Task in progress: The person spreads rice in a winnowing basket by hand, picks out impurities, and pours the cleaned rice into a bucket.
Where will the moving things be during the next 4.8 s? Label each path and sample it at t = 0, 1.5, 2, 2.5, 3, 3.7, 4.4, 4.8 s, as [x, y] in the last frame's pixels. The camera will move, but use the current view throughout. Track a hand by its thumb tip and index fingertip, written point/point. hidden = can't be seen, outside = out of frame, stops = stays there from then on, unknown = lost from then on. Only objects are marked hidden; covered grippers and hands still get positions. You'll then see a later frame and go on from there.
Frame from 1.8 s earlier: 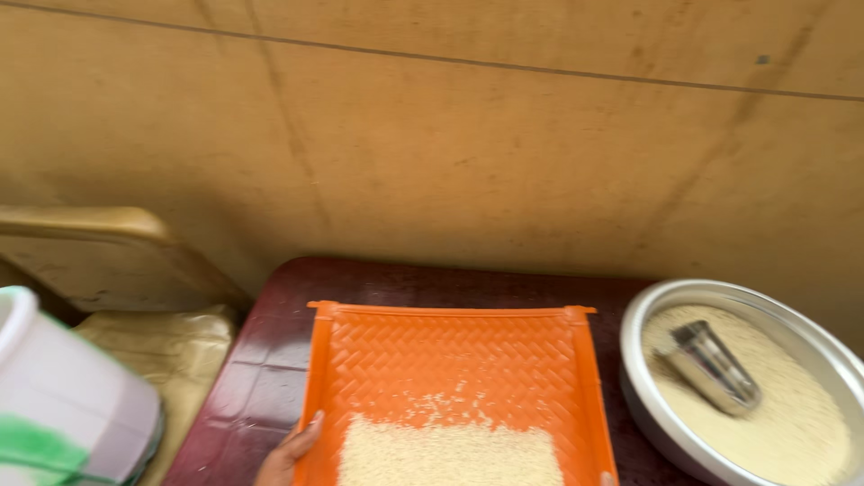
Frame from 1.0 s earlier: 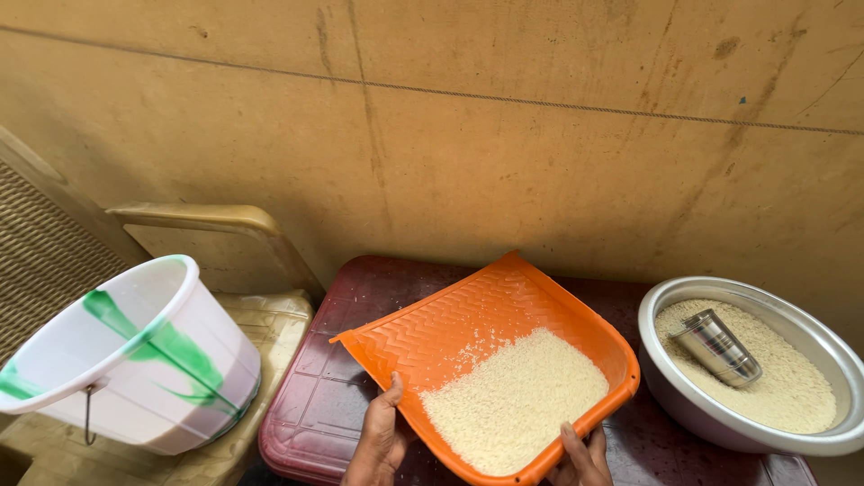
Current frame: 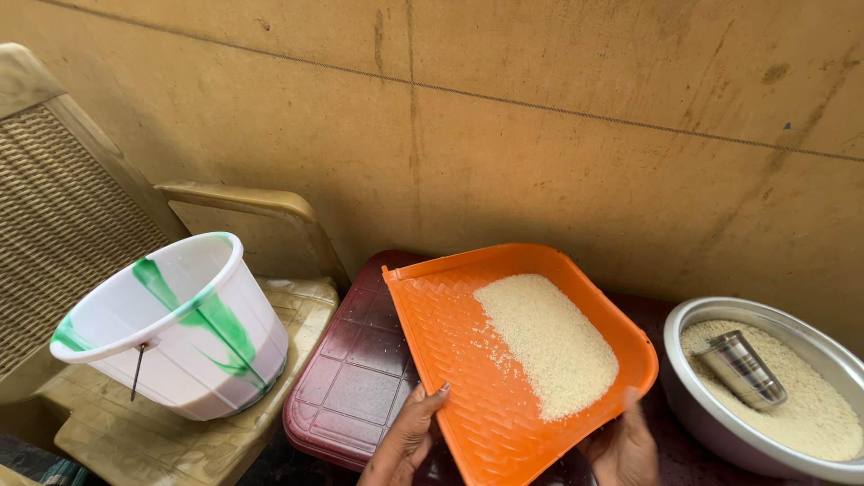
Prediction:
batch of white rice: [548, 340] [508, 318] stops
left hand: [448, 383]/[454, 373] [428, 339]/[441, 339] [428, 340]/[439, 340] [429, 344]/[439, 344] [425, 343]/[435, 345] [431, 352]/[438, 361] [420, 372]/[440, 364] [424, 388]/[440, 378]
right hand: [634, 396]/[609, 378] [517, 371]/[483, 352] [477, 380]/[455, 372] [494, 370]/[464, 359] [498, 377]/[473, 369] [482, 384]/[449, 369] [593, 391]/[598, 345] [598, 380]/[623, 332]

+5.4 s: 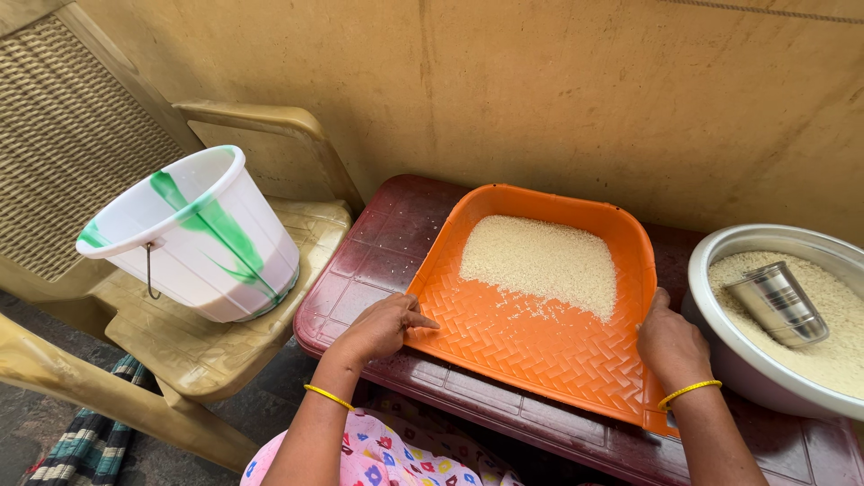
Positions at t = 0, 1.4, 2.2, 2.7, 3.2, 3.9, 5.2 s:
batch of white rice: [540, 263] [550, 271] [535, 283] [538, 289] [543, 292] [545, 291] [535, 291]
left hand: [402, 329]/[434, 327] [473, 271]/[473, 254] [469, 272]/[469, 262] [479, 276]/[477, 263] [495, 303]/[503, 282] [481, 290]/[492, 274] [450, 310]/[459, 295]
right hand: [646, 328]/[666, 289] [583, 324]/[611, 292] [509, 337]/[511, 327] [586, 284]/[584, 279] [634, 335]/[640, 312] [539, 324]/[532, 303] [528, 316]/[546, 281]

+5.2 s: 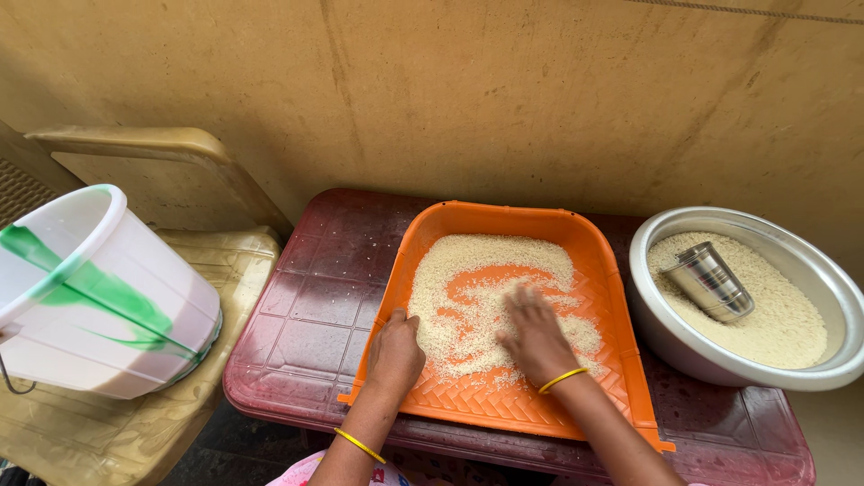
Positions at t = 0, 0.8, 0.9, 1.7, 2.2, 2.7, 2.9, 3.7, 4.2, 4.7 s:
batch of white rice: [495, 304] [492, 313] [495, 313] [493, 310] [501, 318] [501, 307] [501, 307] [502, 307] [502, 317] [500, 321]
left hand: [408, 338]/[415, 319] [439, 350]/[410, 322] [476, 359]/[447, 323] [525, 347]/[507, 308] [431, 296]/[434, 275] [415, 309]/[425, 313] [420, 314]/[428, 316] [432, 320]/[440, 316] [432, 321]/[430, 283] [448, 302]/[423, 277]
right hand: [493, 333]/[505, 292] [584, 349]/[572, 333] [579, 351]/[568, 333] [578, 353]/[564, 333] [569, 349]/[563, 328] [505, 367]/[483, 360] [564, 322]/[551, 302] [457, 356]/[450, 348] [568, 354]/[555, 337] [493, 277]/[502, 259]

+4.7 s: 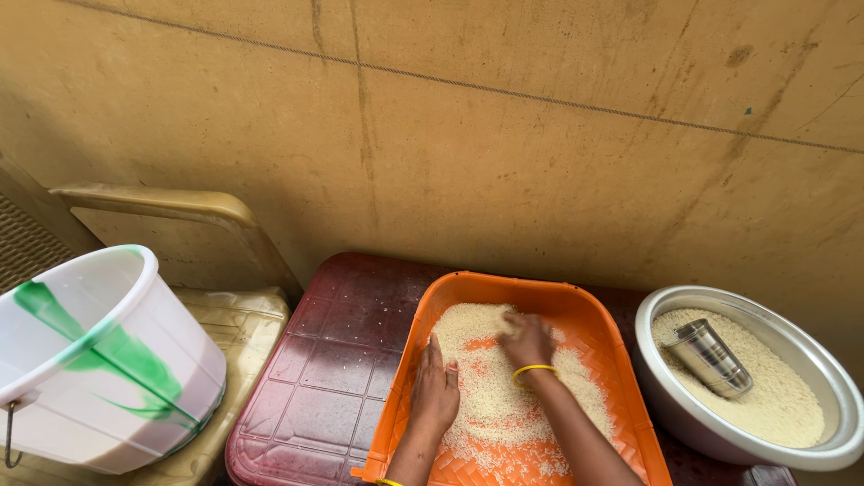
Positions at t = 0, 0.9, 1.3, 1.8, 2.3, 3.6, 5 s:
batch of white rice: [502, 381] [515, 381] [521, 383] [523, 381] [519, 382] [523, 387] [516, 387]
left hand: [454, 361]/[429, 335] [431, 364]/[433, 341] [434, 376]/[440, 367] [435, 374]/[435, 348] [435, 366]/[426, 346] [429, 337]/[427, 323] [425, 342]/[423, 334]
right hand: [496, 337]/[504, 319] [565, 348]/[558, 343] [595, 353]/[582, 338] [464, 446]/[462, 396] [492, 382]/[485, 358] [459, 330]/[455, 311] [575, 346]/[568, 331]

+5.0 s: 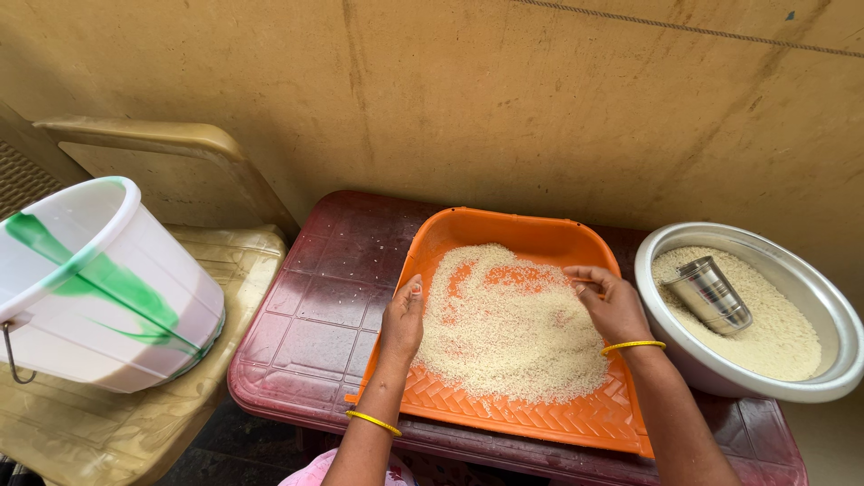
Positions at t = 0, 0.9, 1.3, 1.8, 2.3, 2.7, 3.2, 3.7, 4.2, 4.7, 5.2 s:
left hand: [419, 285]/[419, 277] [446, 302]/[432, 285] [508, 334]/[494, 299] [470, 302]/[455, 283] [445, 290]/[433, 277] [440, 291]/[431, 276] [439, 292]/[430, 277] stops
right hand: [574, 289]/[568, 275] [505, 305]/[495, 284] [580, 302]/[570, 279] [539, 294]/[530, 279] [489, 338]/[484, 325] [572, 296]/[565, 295] [588, 277]/[580, 272] [577, 284]/[571, 278] [490, 307]/[485, 285] [470, 257]/[478, 244] [579, 289]/[595, 267]

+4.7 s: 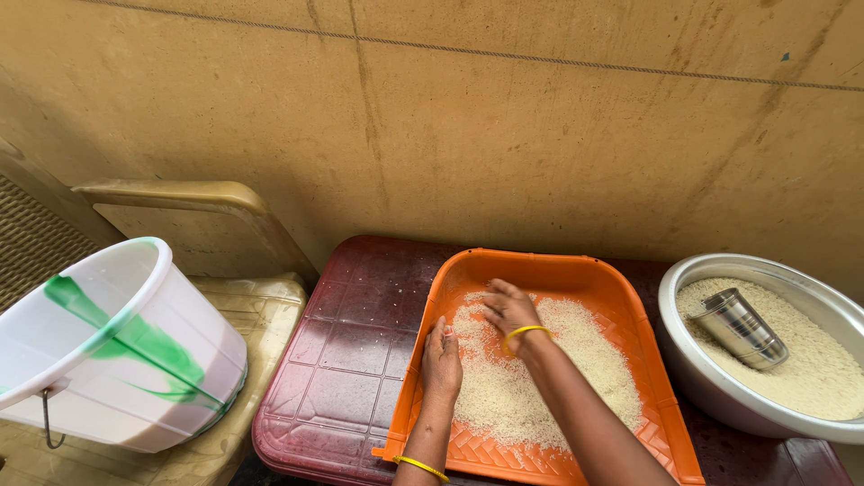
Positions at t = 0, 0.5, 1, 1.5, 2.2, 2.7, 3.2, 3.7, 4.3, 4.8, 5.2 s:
batch of white rice: [540, 371] [544, 374] [541, 373] [543, 369] [537, 347] [531, 340] [526, 335] [525, 328] stops
left hand: [449, 328]/[441, 316] [452, 328]/[444, 317] [454, 327]/[445, 316] [469, 327]/[470, 325] [476, 335]/[471, 313] outside [508, 353]/[510, 329] [458, 363]/[471, 371] [461, 343]/[467, 327] [439, 336]/[452, 359] [447, 346]/[450, 379]
right hand: [487, 294]/[494, 279] [600, 323]/[614, 300] [549, 336]/[572, 305] [533, 417]/[510, 407] [604, 350]/[587, 323] [640, 444]/[626, 459] [585, 364]/[559, 347] [580, 374]/[560, 371] [548, 350]/[535, 340] [525, 379]/[507, 383] [555, 340]/[543, 333]

